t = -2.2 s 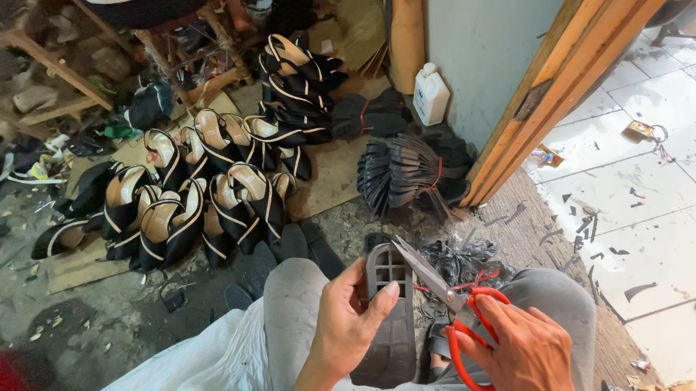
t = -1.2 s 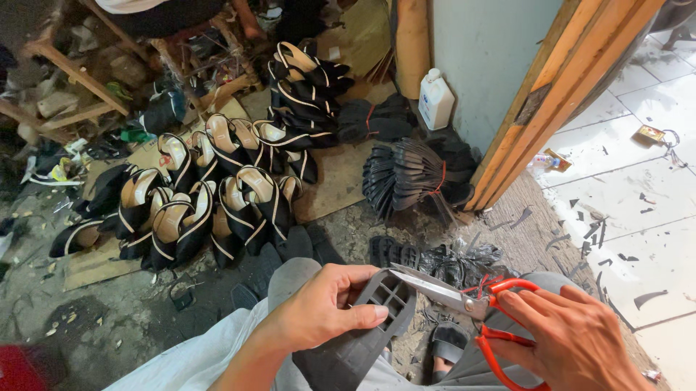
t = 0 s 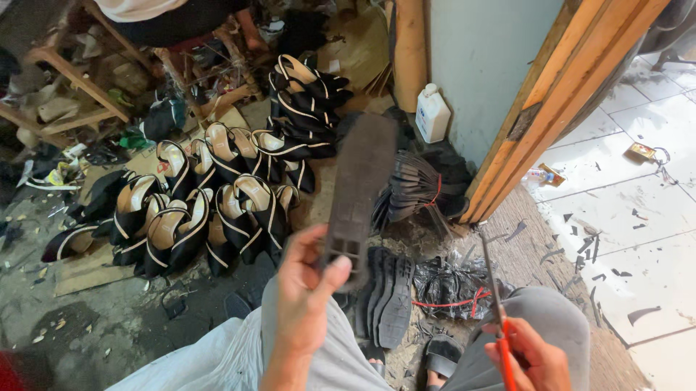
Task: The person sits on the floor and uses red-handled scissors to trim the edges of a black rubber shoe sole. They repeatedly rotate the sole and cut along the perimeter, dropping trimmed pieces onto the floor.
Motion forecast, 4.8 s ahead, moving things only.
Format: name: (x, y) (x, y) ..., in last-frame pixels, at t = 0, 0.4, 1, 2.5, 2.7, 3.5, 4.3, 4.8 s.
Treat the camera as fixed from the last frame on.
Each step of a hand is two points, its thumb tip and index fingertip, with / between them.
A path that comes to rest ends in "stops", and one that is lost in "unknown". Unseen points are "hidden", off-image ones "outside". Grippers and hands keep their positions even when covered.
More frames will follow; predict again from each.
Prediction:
red-handled scissors: (500, 317) (455, 328) (461, 315) (440, 326) (434, 330) (432, 324) (437, 325) (433, 316)
black rubber shoe sole: (357, 195) (332, 251) (343, 258) (340, 262) (340, 271) (364, 286) (368, 298) (374, 309)
left hand: (345, 262)/(331, 231) (381, 282)/(340, 237) (375, 292)/(344, 235) (353, 276)/(347, 267) (347, 281)/(346, 279) (370, 296)/(365, 290) (374, 307)/(370, 291) (383, 317)/(381, 297)
right hand: (493, 344)/(499, 322) (448, 359)/(473, 319) (454, 346)/(476, 317) (434, 355)/(456, 321) (432, 361)/(454, 323) (429, 356)/(454, 320) (433, 357)/(456, 324) (432, 350)/(453, 314)

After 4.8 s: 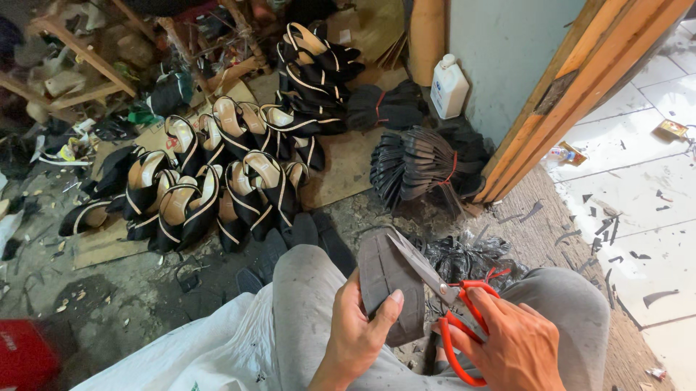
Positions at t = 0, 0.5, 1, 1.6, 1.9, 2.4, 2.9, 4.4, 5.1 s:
red-handled scissors: (448, 294) (455, 290) (455, 290) (464, 296) (465, 298) (494, 272) (452, 292) (432, 284) (416, 294)
black rubber shoe sole: (389, 287) (385, 295) (389, 307) (363, 319) (360, 322) (321, 225) (366, 250) (351, 258) (314, 267)
left hand: (398, 295)/(396, 275) (389, 297)/(390, 262) (386, 305)/(390, 258) (357, 315)/(375, 266) (357, 322)/(385, 271) (290, 226)/(280, 208) (379, 253)/(345, 216) (371, 269)/(330, 214) (351, 266)/(269, 254)
right hand: (446, 328)/(469, 293) (455, 326)/(477, 290) (450, 325)/(474, 289) (475, 334)/(492, 295) (475, 337)/(491, 297) (483, 303)/(500, 276) (440, 317)/(456, 306) (434, 315)/(454, 280) (407, 328)/(436, 290)

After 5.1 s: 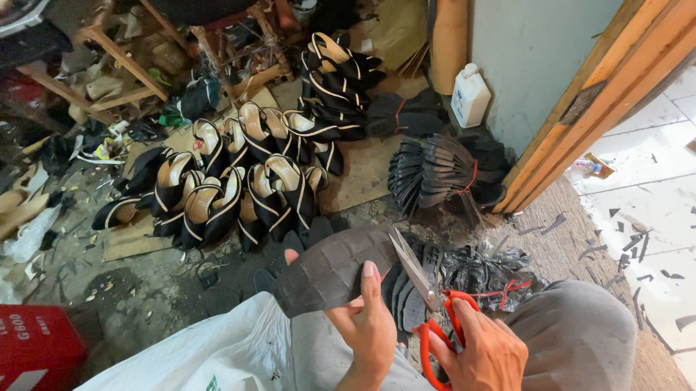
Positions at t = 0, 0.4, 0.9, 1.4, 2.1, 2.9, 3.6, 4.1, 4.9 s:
red-handled scissors: (434, 301) (442, 303) (440, 304) (460, 306) (447, 299) (449, 303) (452, 302) (466, 309) (449, 310)
black rubber shoe sole: (335, 268) (334, 274) (339, 269) (344, 255) (361, 253) (368, 259) (371, 260) (358, 258) (364, 260)
left hand: (371, 269)/(291, 254) (368, 272)/(290, 260) (370, 271)/(297, 248) (356, 258)/(342, 227) (381, 269)/(346, 233) (383, 278)/(351, 235) (387, 283)/(361, 239) (372, 272)/(348, 238) (381, 282)/(358, 246)
right hand: (424, 335)/(455, 299) (426, 334)/(453, 304) (428, 334)/(454, 303) (449, 331)/(472, 318) (442, 333)/(471, 294) (442, 334)/(471, 300) (449, 337)/(474, 301) (454, 336)/(482, 309) (440, 340)/(470, 307)

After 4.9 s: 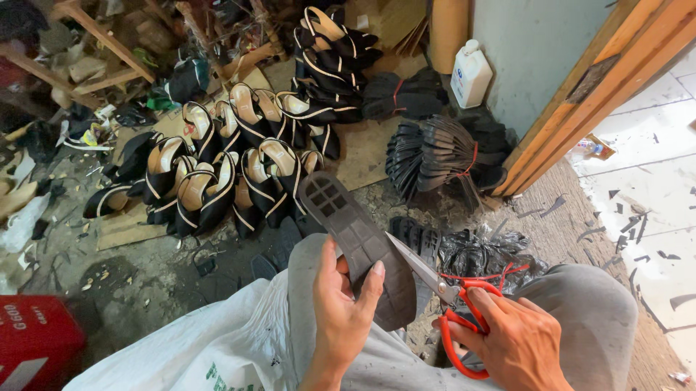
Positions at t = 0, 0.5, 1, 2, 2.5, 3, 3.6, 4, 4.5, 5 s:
red-handled scissors: (449, 294) (446, 289) (459, 284) (459, 290) (488, 274) (480, 286) (448, 296) (466, 288) (527, 273) (514, 272)
black rubber shoe sole: (362, 245) (369, 249) (364, 238) (395, 262) (371, 230) (372, 231) (371, 239) (363, 241) (355, 234) (355, 234)
left hand: (380, 268)/(356, 232) (385, 264)/(360, 227) (364, 251)/(362, 223) (386, 259)/(375, 239) (346, 229)/(344, 222) (407, 281)/(384, 231) (397, 270)/(373, 235) (367, 254)/(364, 234) (273, 243)/(242, 231) (442, 205)/(430, 192)
right hand: (440, 324)/(470, 291) (439, 321)/(468, 287) (451, 312)/(474, 292) (451, 318)/(477, 285) (476, 293)/(496, 282) (468, 311)/(489, 297) (444, 324)/(470, 296) (456, 313)/(479, 296) (514, 286)/(520, 274) (500, 282)/(496, 271)

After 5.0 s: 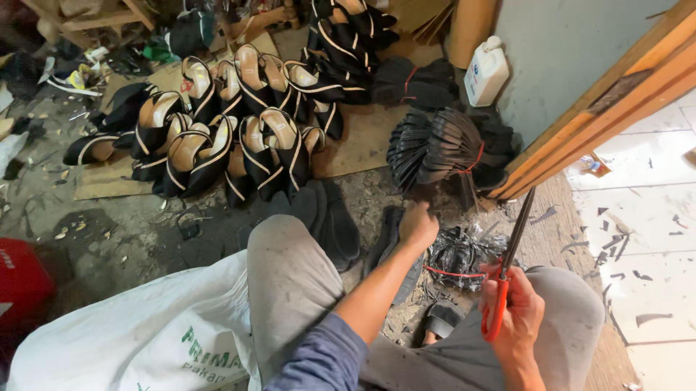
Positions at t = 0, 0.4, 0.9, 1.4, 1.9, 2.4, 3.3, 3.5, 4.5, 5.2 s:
red-handled scissors: (503, 274) (515, 282) (486, 282) (451, 294) (461, 299) (464, 298) (467, 304) (474, 303) (468, 301) (433, 292)
black rubber shoe sole: (407, 272) (409, 247) (465, 251) (435, 269) (396, 289) (402, 299) (368, 317) (370, 317) (366, 321) (319, 230)
left hand: (442, 200)/(432, 184) (449, 248)/(437, 230) (424, 243)/(414, 212) (403, 246)/(403, 239) (395, 257)/(399, 250) (401, 273)/(407, 262) (381, 301)/(400, 289) (379, 300)/(397, 294) (386, 300)/(402, 284) (353, 248)/(321, 206)
right hand: (489, 282)/(486, 271) (504, 291)/(500, 277) (476, 301)/(487, 291) (440, 321)/(475, 292) (461, 332)/(486, 302) (461, 332)/(487, 299) (484, 343)/(500, 303) (490, 340)/(503, 300) (479, 339)/(495, 298) (423, 320)/(442, 301)

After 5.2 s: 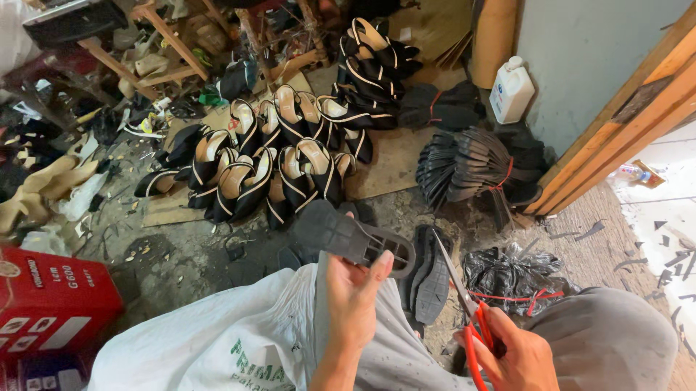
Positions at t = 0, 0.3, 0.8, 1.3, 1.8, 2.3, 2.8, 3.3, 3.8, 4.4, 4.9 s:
red-handled scissors: (470, 307) (458, 305) (454, 300) (469, 315) (495, 300) (470, 314) (479, 310) (476, 315) (470, 314) (465, 311) (464, 300)
black rubber shoe sole: (352, 238) (350, 244) (349, 259) (358, 239) (372, 246) (384, 248) (387, 252) (394, 257) (397, 269) (405, 286) (410, 295)
left hand: (385, 259)/(355, 223) (376, 255)/(346, 225) (403, 272)/(338, 233) (391, 270)/(372, 235) (385, 267)/(372, 230) (388, 268)/(379, 245) (395, 278)/(381, 248) (398, 280)/(382, 251) (385, 268)/(380, 262) (397, 275)/(398, 262) (403, 283)/(403, 272)
right hand: (461, 336)/(479, 317) (450, 338)/(480, 302) (440, 334)/(476, 298) (468, 348)/(492, 314) (484, 329)/(509, 302) (465, 344)/(489, 307) (471, 341)/(500, 308) (472, 345)/(497, 315) (467, 344)/(491, 311) (460, 343)/(486, 312) (462, 336)/(484, 300)

